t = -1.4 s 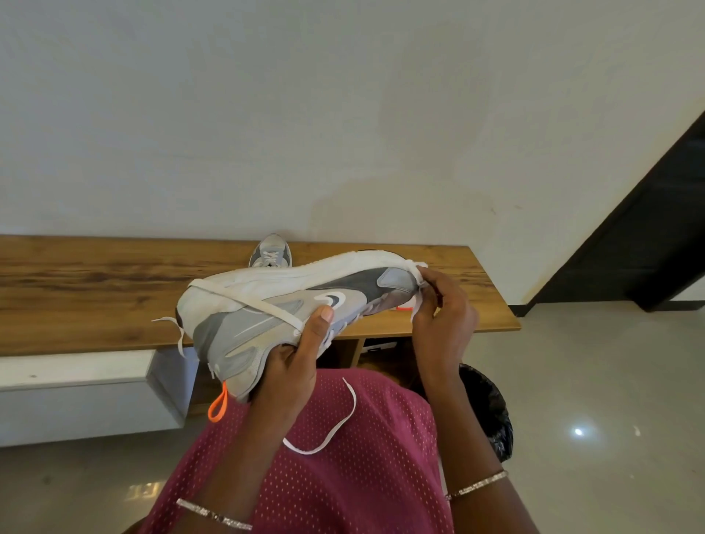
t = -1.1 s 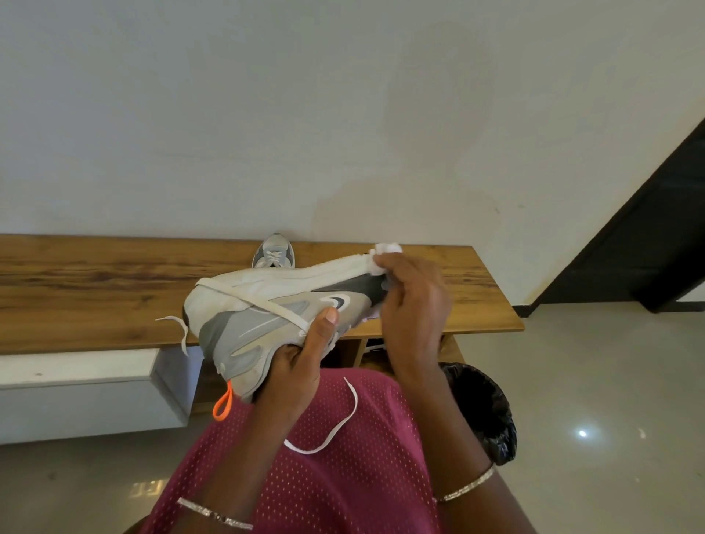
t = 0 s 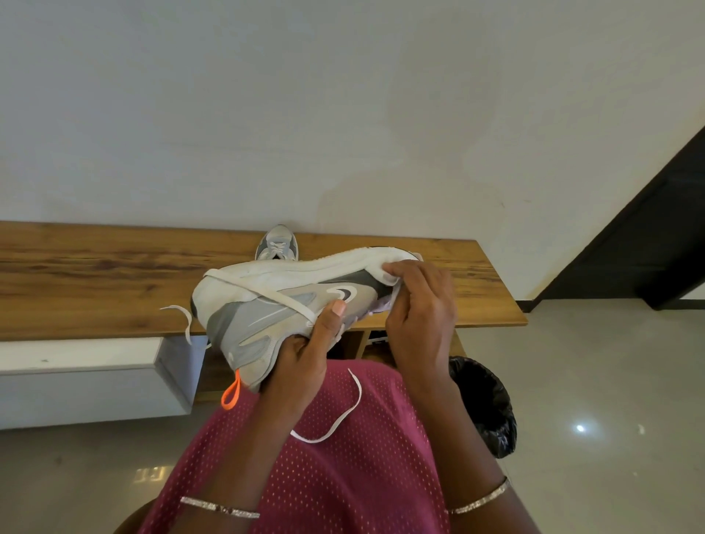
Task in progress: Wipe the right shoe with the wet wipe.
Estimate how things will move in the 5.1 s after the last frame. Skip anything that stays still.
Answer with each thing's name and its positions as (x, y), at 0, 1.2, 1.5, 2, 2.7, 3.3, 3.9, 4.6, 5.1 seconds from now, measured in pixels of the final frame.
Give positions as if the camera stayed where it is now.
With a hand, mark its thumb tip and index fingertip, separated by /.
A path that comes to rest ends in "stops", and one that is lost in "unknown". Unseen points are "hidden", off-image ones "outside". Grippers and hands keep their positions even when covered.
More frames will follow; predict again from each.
grey and white sneaker: (306, 303) (326, 302) (325, 299) (324, 300) (327, 302) (330, 315) (334, 313) (332, 313) (323, 311)
white wet wipe: (386, 275) (372, 268) (332, 297) (323, 301) (335, 295) (402, 265) (391, 264) (402, 275) (400, 280)
left hand: (340, 304)/(332, 293) (302, 283)/(323, 277) (297, 285)/(329, 288) (291, 288)/(324, 291) (301, 291)/(336, 296) (311, 296)/(332, 295) (315, 298)/(333, 299) (313, 296)/(331, 297) (304, 293)/(322, 292)
right hand: (406, 279)/(395, 266) (398, 280)/(385, 269) (354, 305)/(343, 302) (339, 322)/(329, 310) (353, 307)/(345, 301) (400, 294)/(403, 273) (401, 281)/(401, 267) (412, 286)/(412, 275) (410, 303)/(403, 284)

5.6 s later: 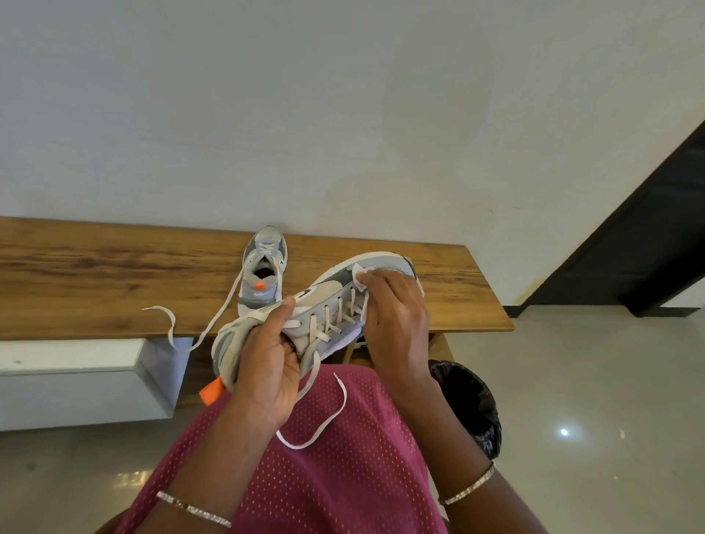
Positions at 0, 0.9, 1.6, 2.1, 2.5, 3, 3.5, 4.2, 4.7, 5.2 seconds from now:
grey and white sneaker: (312, 314) (304, 306) (299, 298) (294, 298) (289, 303) (292, 307) (295, 312) (297, 313) (304, 315) (295, 314)
white wet wipe: (360, 275) (367, 275) (431, 272) (332, 276) (373, 274) (367, 281) (310, 275) (316, 276) (344, 298) (345, 304)
left hand: (296, 301)/(311, 299) (293, 295)/(300, 282) (299, 300)/(300, 278) (321, 319)/(329, 311) (328, 326)/(330, 351) (335, 335)/(302, 378) (336, 334)/(344, 352) (340, 345)/(339, 365) (347, 348)/(342, 363) (340, 347)/(317, 370)
right hand: (371, 294)/(368, 279) (382, 281)/(379, 269) (435, 270)/(433, 252) (350, 295)/(333, 275) (387, 285)/(374, 269) (388, 293)/(372, 279) (334, 282)/(317, 272) (330, 283)/(313, 269) (365, 299)/(339, 299) (369, 305)/(345, 296)

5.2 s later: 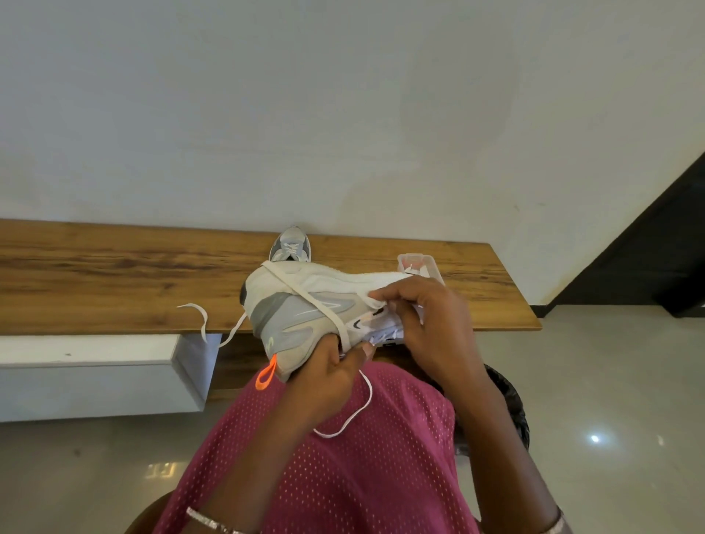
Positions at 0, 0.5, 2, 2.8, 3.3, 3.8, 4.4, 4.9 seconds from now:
grey and white sneaker: (326, 309) (323, 304) (371, 268) (382, 249) (364, 252) (345, 253) (345, 256) (350, 260)
white wet wipe: (374, 301) (367, 296) (382, 308) (409, 269) (380, 281) (355, 313) (355, 306) (374, 292)
left hand: (370, 342)/(348, 363) (365, 329)/(361, 311) (352, 308)/(364, 289) (396, 327)/(393, 288) (369, 300)/(379, 287) (325, 268)/(363, 272) (335, 279)/(368, 276) (337, 284)/(364, 281)
right hand: (398, 301)/(374, 292) (396, 315)/(382, 294) (405, 330)/(398, 314) (419, 290)/(420, 273) (393, 294)/(386, 280) (371, 327)/(363, 310) (376, 312)/(367, 299) (389, 319)/(385, 290)

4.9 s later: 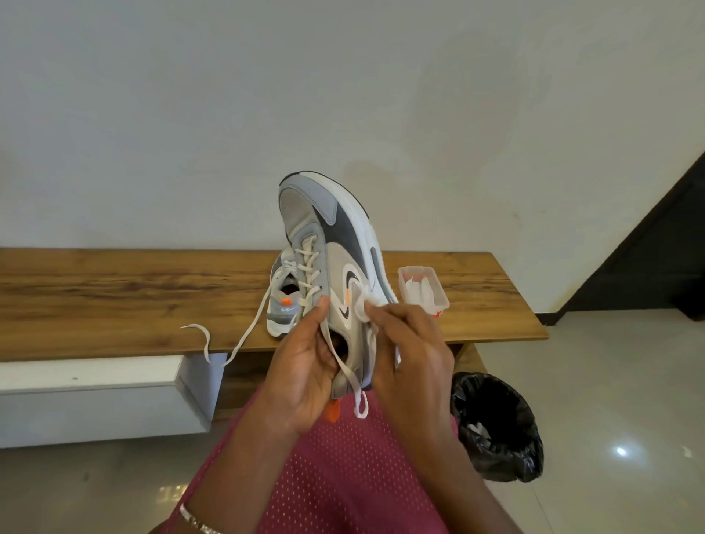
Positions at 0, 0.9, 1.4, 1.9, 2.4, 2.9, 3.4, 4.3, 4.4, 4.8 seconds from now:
grey and white sneaker: (339, 277) (342, 288) (346, 296) (351, 289) (338, 284) (318, 291) (325, 287) (311, 288) (311, 287) (298, 292)
white wet wipe: (365, 308) (380, 300) (384, 288) (385, 250) (375, 300) (371, 335) (364, 307) (348, 347) (347, 332) (330, 334)
left hand: (327, 301)/(355, 297) (329, 313)/(349, 305) (339, 317)/(356, 314) (347, 319)/(363, 319) (331, 309)/(347, 312) (310, 310)/(326, 303) (321, 312)/(335, 303) (314, 311)/(325, 304) (318, 312)/(328, 305) (304, 309)/(318, 301)
right hand: (381, 335)/(375, 306) (388, 317)/(383, 301) (393, 303)/(383, 286) (397, 264)/(393, 244) (393, 294)/(382, 281) (386, 339)/(377, 325) (382, 314)/(376, 297) (364, 352)/(356, 337) (364, 329)/(355, 318) (345, 348)/(336, 335)

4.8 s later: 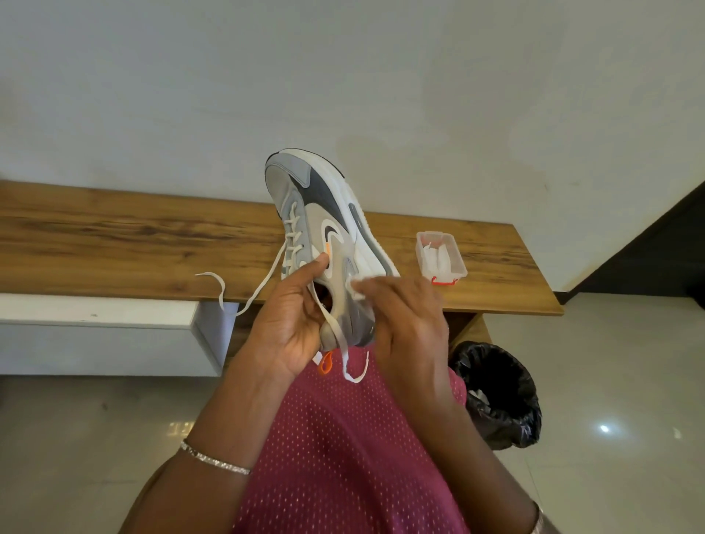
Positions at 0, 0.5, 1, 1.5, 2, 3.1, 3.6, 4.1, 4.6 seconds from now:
grey and white sneaker: (325, 242) (326, 244) (325, 243) (333, 243) (331, 237) (348, 261) (341, 251) (332, 240) (328, 241)
white wet wipe: (357, 287) (344, 269) (353, 274) (351, 298) (368, 270) (417, 276) (419, 293) (407, 280) (402, 264)
left hand: (331, 260)/(344, 255) (344, 273)/(356, 267) (346, 268)/(364, 263) (335, 256)/(359, 253) (346, 260)/(366, 255) (376, 278)/(380, 275) (362, 277)/(368, 271) (349, 273)/(352, 256) (352, 279)/(356, 260)
right hand: (372, 302)/(363, 289) (357, 274)/(346, 260) (370, 280)/(360, 265) (367, 309)/(361, 293) (389, 282)/(378, 269) (422, 287)/(426, 269) (425, 296)/(423, 282) (415, 286)/(412, 274) (408, 263)/(403, 255)

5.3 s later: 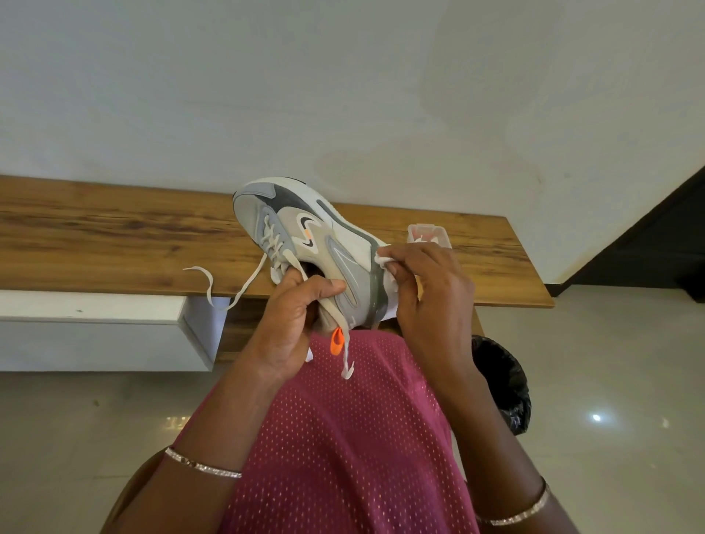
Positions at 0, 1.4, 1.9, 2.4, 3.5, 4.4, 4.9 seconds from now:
grey and white sneaker: (314, 242) (292, 245) (275, 251) (281, 254) (285, 249) (308, 245) (311, 238)
white wet wipe: (383, 260) (350, 269) (336, 276) (350, 289) (348, 299) (377, 302) (381, 290)
left hand: (346, 289)/(343, 256) (313, 235)/(359, 249) (300, 223)/(372, 276) (306, 231)/(380, 276) (309, 227)/(378, 271) (353, 265)/(362, 251) (371, 293)/(348, 253)
right hand: (403, 263)/(390, 250) (365, 278)/(357, 268) (349, 289)/(336, 284) (372, 303)/(356, 294) (360, 317)/(350, 308) (384, 311)/(383, 294) (388, 296)/(386, 289)

